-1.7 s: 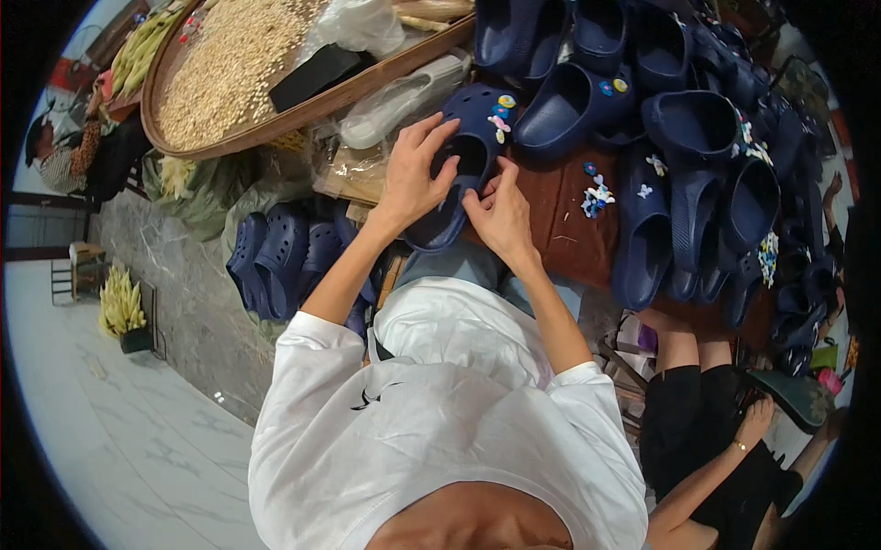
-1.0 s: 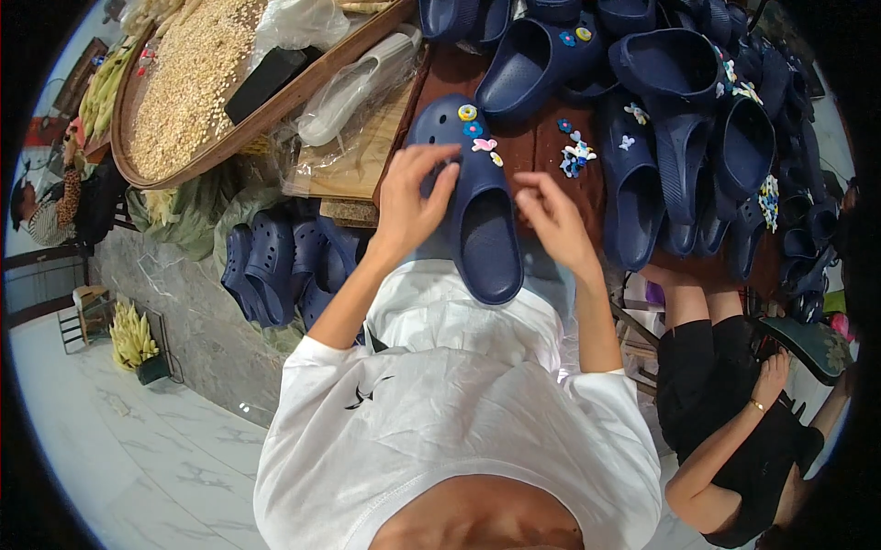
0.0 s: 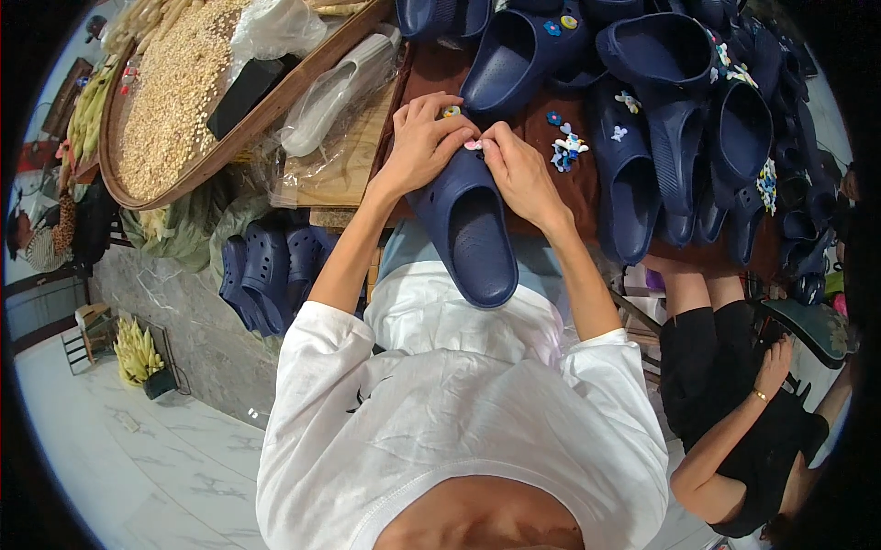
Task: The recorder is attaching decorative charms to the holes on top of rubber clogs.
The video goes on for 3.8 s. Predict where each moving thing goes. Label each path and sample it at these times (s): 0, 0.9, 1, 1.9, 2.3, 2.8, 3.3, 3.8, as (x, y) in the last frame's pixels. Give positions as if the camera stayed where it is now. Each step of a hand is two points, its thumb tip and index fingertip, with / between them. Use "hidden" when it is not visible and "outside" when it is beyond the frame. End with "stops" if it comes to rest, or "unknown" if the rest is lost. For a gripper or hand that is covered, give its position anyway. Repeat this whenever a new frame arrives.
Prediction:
navy clog (first): (463, 209) (462, 203) (462, 204) (467, 204) (463, 205) (461, 201) (456, 195) (416, 223)
pink bow charm: (474, 144) (466, 144) (465, 145) (479, 134) (539, 143) (540, 144) hidden hidden
small cream oval charm: (483, 159) (483, 159) (483, 159) (483, 159) (483, 159) (499, 150) (515, 142) hidden
left hand: (466, 133)/(472, 133) (446, 125)/(448, 123) (446, 124)/(447, 123) (439, 128)/(455, 126) (451, 125)/(467, 122) (535, 127)/(543, 113) (482, 209)/(468, 156) (410, 199)/(417, 169)
right hand: (481, 145)/(489, 143) (461, 152)/(472, 145) (461, 152)/(472, 145) (477, 129)/(483, 131) (522, 141)/(535, 141) (487, 157)/(494, 146) (515, 136)/(511, 144) (541, 154)/(554, 138)

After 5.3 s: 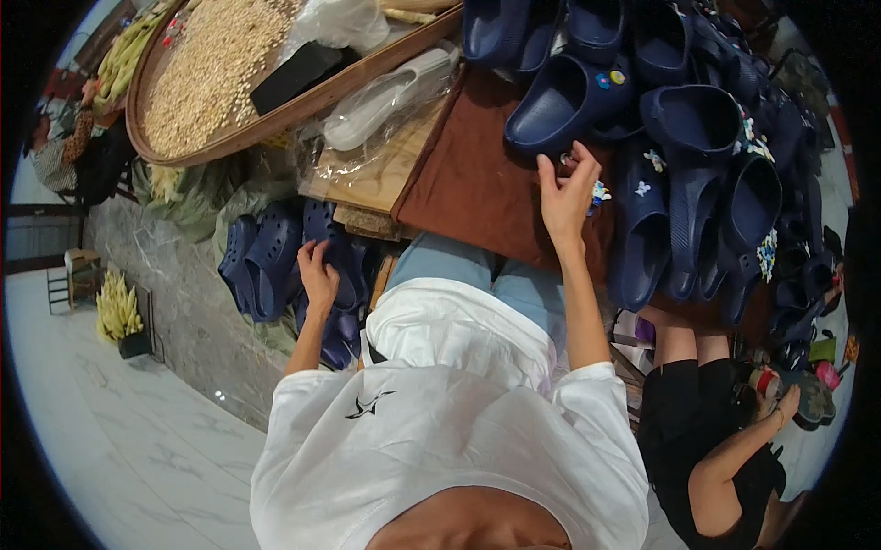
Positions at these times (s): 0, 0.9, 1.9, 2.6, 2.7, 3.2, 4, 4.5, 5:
navy clog (second): (570, 102) (514, 185) (505, 203) stops
round yellow charm: (617, 78) (617, 78) (552, 179) (548, 177) (554, 183) hidden hidden hidden hidden
yellow heart charm: hidden (545, 132) (545, 132) (535, 141) (544, 144) (542, 144) (543, 145) (556, 147) hidden
left hand: (324, 265)/(324, 239) (465, 182)/(484, 170) (519, 156)/(477, 154) (514, 145)/(490, 141) (518, 151)/(485, 155) (521, 151)/(495, 153) (514, 146)/(498, 149) (518, 141)/(501, 147) (531, 139)/(523, 136)
right hand: (543, 159)/(574, 143) (490, 254)/(522, 233) (545, 193)/(554, 194) (573, 175)/(581, 181) (541, 172)/(570, 176) (563, 171)/(572, 167) (550, 176)/(563, 167) (544, 176)/(557, 164) (560, 166)/(569, 162)

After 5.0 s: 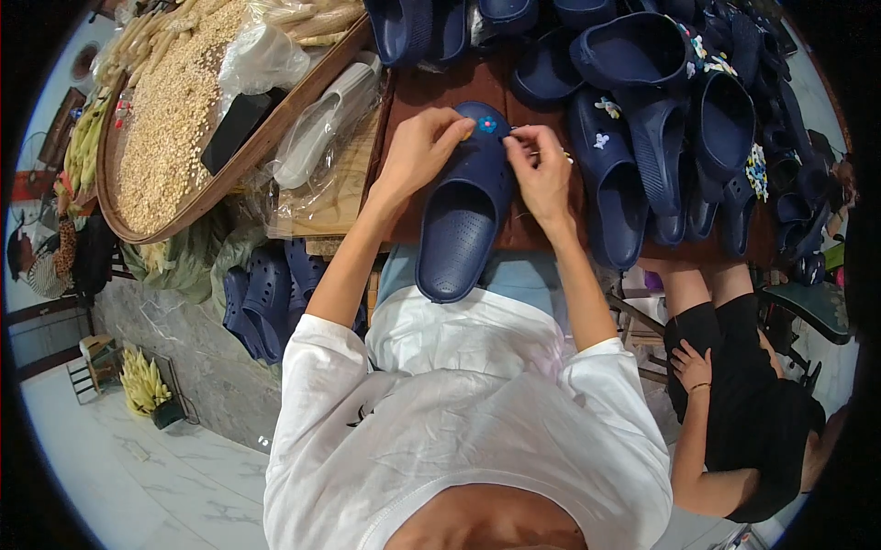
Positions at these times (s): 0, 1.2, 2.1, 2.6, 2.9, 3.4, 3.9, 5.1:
navy clog (second): (465, 201) (466, 201) (469, 200) (463, 208) (461, 219) (453, 208) (250, 286) (280, 288)
left hand: (467, 125)/(461, 123) (463, 121)/(448, 116) (456, 118)/(444, 117) (521, 121)/(505, 116) (519, 147)/(501, 121) (433, 189)/(439, 155) (221, 315)/(207, 287) (348, 103)/(348, 73)
right hand: (507, 142)/(515, 135) (489, 124)/(502, 119) (515, 117)/(514, 115) (501, 145)/(513, 107) (532, 137)/(534, 122) (536, 169)/(542, 150) (528, 187)/(526, 174) (507, 171)/(502, 163)

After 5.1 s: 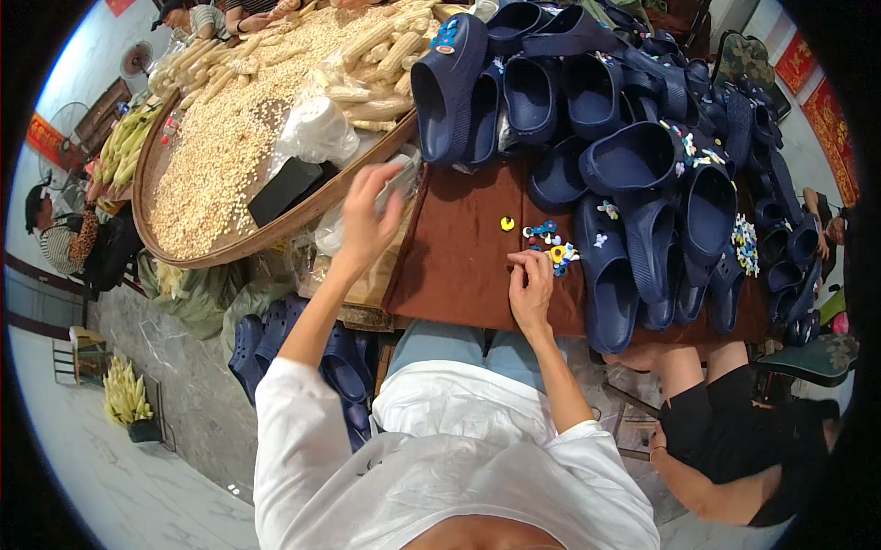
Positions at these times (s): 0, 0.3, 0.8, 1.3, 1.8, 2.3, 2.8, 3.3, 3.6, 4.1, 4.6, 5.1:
navy clog with blue flower charms: (447, 85) (449, 84) (444, 160) (446, 286) (447, 294) stops
blue-and-white lettered charm: hidden hidden (425, 261) (425, 261) (425, 261) (435, 251) (434, 254) (430, 251) (430, 249) (430, 252) (423, 241) (498, 239)
left hand: (396, 193)/(400, 166) (459, 145)/(443, 118) (436, 249)/(429, 223) (448, 370)/(447, 342) (436, 257)/(430, 235) (433, 254)/(434, 234) (438, 263)/(422, 246) (432, 256)/(423, 243) (430, 256)/(429, 248) (429, 260)/(429, 251) (417, 244)/(422, 235) (473, 239)/(474, 229)
right hand: (519, 266)/(515, 259) (519, 269)/(515, 262) (519, 269)/(515, 262) (522, 268)/(517, 260) (519, 252)/(520, 237) (516, 242)/(520, 227) (475, 266)/(492, 274) (488, 265)/(492, 270) (490, 263)/(493, 268) (479, 273)/(488, 266) (480, 275)/(490, 268) (492, 248)/(498, 238)

